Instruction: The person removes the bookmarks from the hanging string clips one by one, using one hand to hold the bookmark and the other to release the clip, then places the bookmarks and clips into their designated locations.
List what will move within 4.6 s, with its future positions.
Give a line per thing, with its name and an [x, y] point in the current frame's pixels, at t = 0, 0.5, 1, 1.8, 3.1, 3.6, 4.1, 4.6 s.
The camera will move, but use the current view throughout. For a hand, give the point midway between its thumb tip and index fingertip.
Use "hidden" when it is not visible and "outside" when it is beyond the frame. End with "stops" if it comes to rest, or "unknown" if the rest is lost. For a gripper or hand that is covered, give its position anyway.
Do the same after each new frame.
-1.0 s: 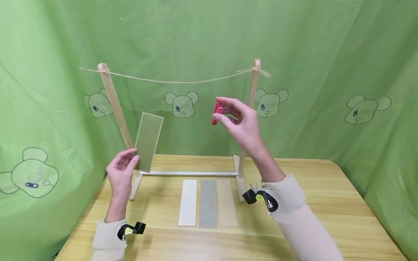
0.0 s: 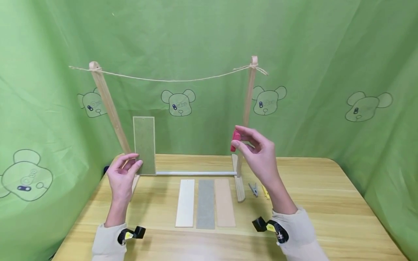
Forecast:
green bookmark: [145, 146] [146, 149] [148, 152] [151, 161] [157, 183] [158, 188] [162, 193] [164, 197]
red clothespin: [235, 141] [244, 151] [256, 155] [270, 157] [288, 163] [296, 168] [302, 176] [304, 184]
left hand: [151, 158] [151, 162] [153, 165] [155, 172] [161, 190] [163, 195] [166, 198] [169, 202]
right hand: [245, 135] [253, 147] [266, 152] [280, 153] [296, 158] [304, 163] [309, 170] [311, 181]

